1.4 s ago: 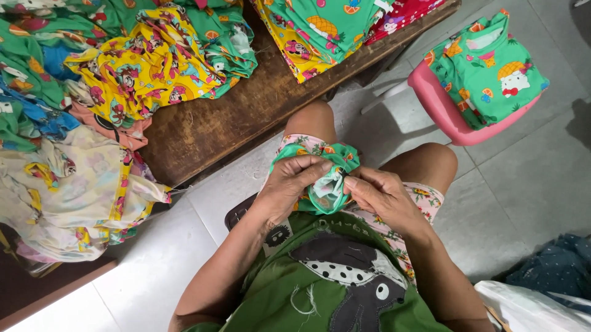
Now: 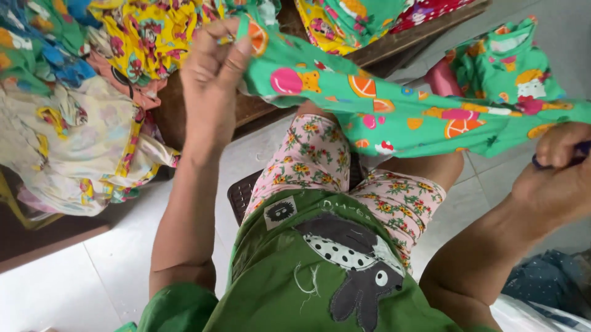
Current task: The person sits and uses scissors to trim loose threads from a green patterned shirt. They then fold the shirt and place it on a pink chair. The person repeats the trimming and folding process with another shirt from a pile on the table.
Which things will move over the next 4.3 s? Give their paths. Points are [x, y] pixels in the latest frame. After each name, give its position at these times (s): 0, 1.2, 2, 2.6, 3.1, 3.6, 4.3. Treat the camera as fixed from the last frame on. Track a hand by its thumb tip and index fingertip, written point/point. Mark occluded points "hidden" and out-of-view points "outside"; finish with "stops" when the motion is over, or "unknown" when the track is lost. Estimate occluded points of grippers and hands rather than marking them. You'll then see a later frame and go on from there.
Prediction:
green patterned shirt: [397, 115] [334, 158] [316, 141] [303, 140] [305, 138] [305, 139] [304, 145]
blue thread scissors: [565, 157] [382, 139] [369, 148] [370, 132] [367, 136] [350, 148] [362, 132]
left hand: [248, 44]/[248, 39] [330, 138]/[333, 126] [316, 142]/[311, 131] [292, 147]/[303, 117] [296, 127]/[300, 127] [300, 130]/[303, 132] [295, 125]/[299, 130]
right hand: [587, 133]/[564, 156] [373, 128]/[367, 144] [345, 144]/[346, 147] [346, 141]/[347, 134] [353, 136]/[353, 133] [328, 143]/[329, 138] [345, 133]/[344, 131]

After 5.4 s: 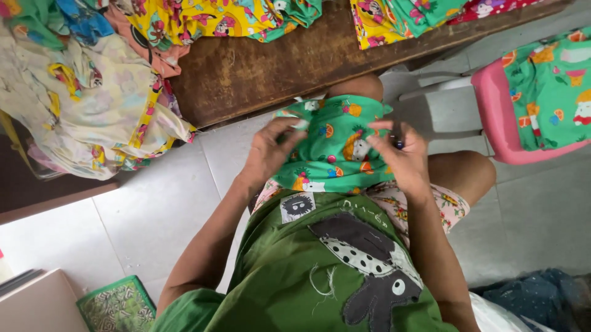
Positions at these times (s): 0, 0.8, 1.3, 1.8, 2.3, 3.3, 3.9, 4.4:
green patterned shirt: [334, 146] [361, 158] [385, 143] [372, 157] [368, 155] [368, 160] [371, 159] [579, 185]
blue thread scissors: [398, 136] [416, 162] [520, 130] [445, 151] [431, 161] [433, 160] [415, 179] outside
left hand: [304, 138]/[301, 126] [364, 184]/[372, 163] [351, 161]/[353, 157] [352, 161]/[364, 137] [367, 164]/[371, 149] [366, 168]/[370, 167] [376, 198]/[390, 166] [436, 166]/[434, 166]
right hand: [369, 134]/[375, 127] [382, 172]/[388, 162] [466, 123]/[485, 111] [407, 155]/[417, 153] [386, 168]/[402, 145] [406, 161]/[401, 163] [383, 181]/[384, 173] outside

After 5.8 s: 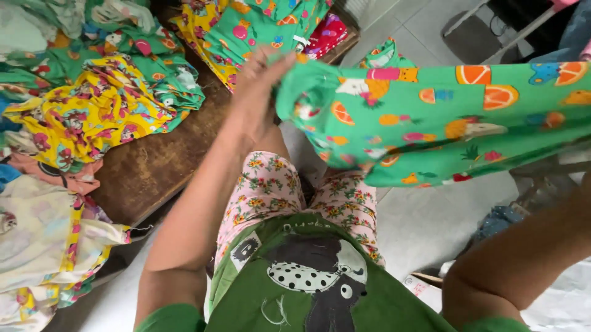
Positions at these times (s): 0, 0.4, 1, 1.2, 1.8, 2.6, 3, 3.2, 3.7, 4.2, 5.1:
green patterned shirt: [425, 118] [384, 104] [303, 178] [307, 174] [303, 179] [303, 179] [303, 179] [303, 179] [303, 179] [303, 179] [298, 188]
blue thread scissors: hidden hidden [404, 194] [365, 174] [385, 135] [357, 131] [344, 135] [341, 129] [363, 137] [387, 145] [207, 120]
green patterned shorts: [268, 28] [268, 28] [268, 28] [268, 28] [268, 28] [282, 3] outside outside [366, 102] [326, 146] [316, 148]
left hand: [292, 57]/[287, 61] [238, 75]/[239, 57] [257, 197]/[254, 198] [298, 177]/[294, 157] [245, 58]/[241, 53] [238, 23]/[234, 27] outside outside [338, 57]/[328, 57] [288, 145]/[287, 120] [253, 178]/[241, 163]

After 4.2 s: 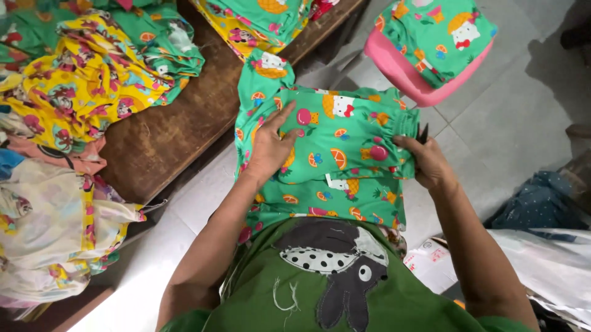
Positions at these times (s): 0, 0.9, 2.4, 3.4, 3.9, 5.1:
green patterned shirt: [309, 192] [307, 169] [321, 151] [317, 154] [315, 154] [318, 134]
blue thread scissors: [422, 136] [205, 98] [213, 97] stops
green patterned shorts: [344, 136] [332, 127] [332, 127] [332, 127] [334, 122] [328, 128]
left hand: [297, 132]/[295, 101] [256, 171]/[243, 153] [255, 162]/[250, 162] [267, 144]/[269, 136] [292, 146]/[292, 136] [226, 102]/[218, 83]
right hand: [385, 134]/[391, 130] [207, 110]/[202, 93] [405, 161]/[406, 155] [365, 157]/[364, 154] [335, 154]/[336, 152] [415, 107]/[423, 102]

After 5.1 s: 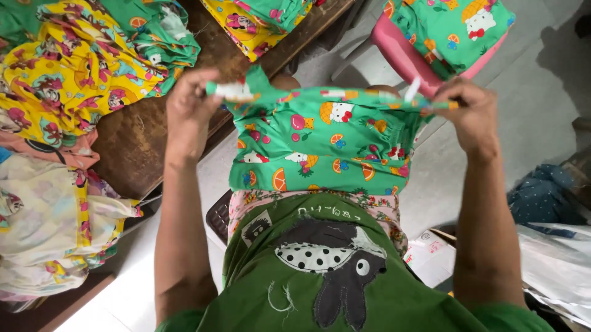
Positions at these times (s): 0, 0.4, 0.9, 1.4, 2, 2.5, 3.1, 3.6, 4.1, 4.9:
green patterned shirt: [321, 134] [322, 152] [317, 156] [313, 163] [244, 151] [257, 149] [278, 89] [274, 140] [278, 144] [346, 107]
left hand: [224, 101]/[215, 81] [245, 146]/[257, 131] [287, 190]/[280, 186] [347, 201]/[342, 155] [180, 133]/[234, 122] [227, 146]/[223, 131] [209, 118]/[267, 109] [246, 173]/[239, 171] [246, 175]/[236, 170] [348, 133]/[336, 116]
right hand: [426, 108]/[435, 103] [420, 129]/[419, 127] [396, 140]/[396, 151] [383, 150]/[388, 131] [240, 156]/[240, 127] [297, 133]/[295, 138] [266, 148]/[256, 142] [315, 167]/[321, 166] [313, 174]/[322, 166] [425, 119]/[384, 117]

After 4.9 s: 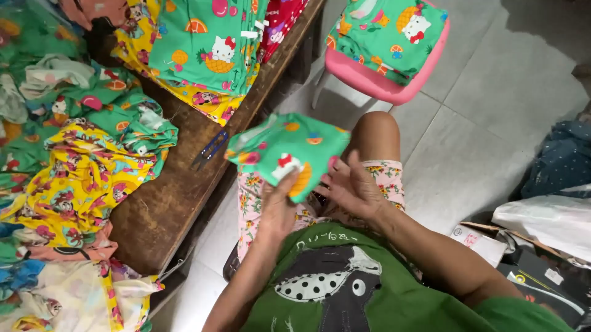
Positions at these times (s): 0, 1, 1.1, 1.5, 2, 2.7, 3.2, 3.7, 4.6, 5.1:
green patterned shirt: [291, 152] [398, 20] [396, 21] [400, 0] [375, 65] [377, 122] [381, 120] [380, 120] [380, 100] outside
left hand: [298, 175]/[287, 162] [283, 178]/[283, 166] [291, 167]/[289, 155] [357, 94]/[361, 86] [311, 73]/[341, 75] [311, 141]/[312, 141] [352, 160]/[347, 139] [330, 142]/[327, 135] [327, 120]/[319, 108] [268, 135]/[270, 127]
right hand: [357, 145]/[324, 153] [433, 25]/[434, 18] [432, 24]/[434, 16] outside [406, 55]/[411, 41] [398, 128]/[404, 112] [404, 129]/[409, 114] [401, 128]/[406, 112] [396, 94]/[400, 76] [420, 3]/outside

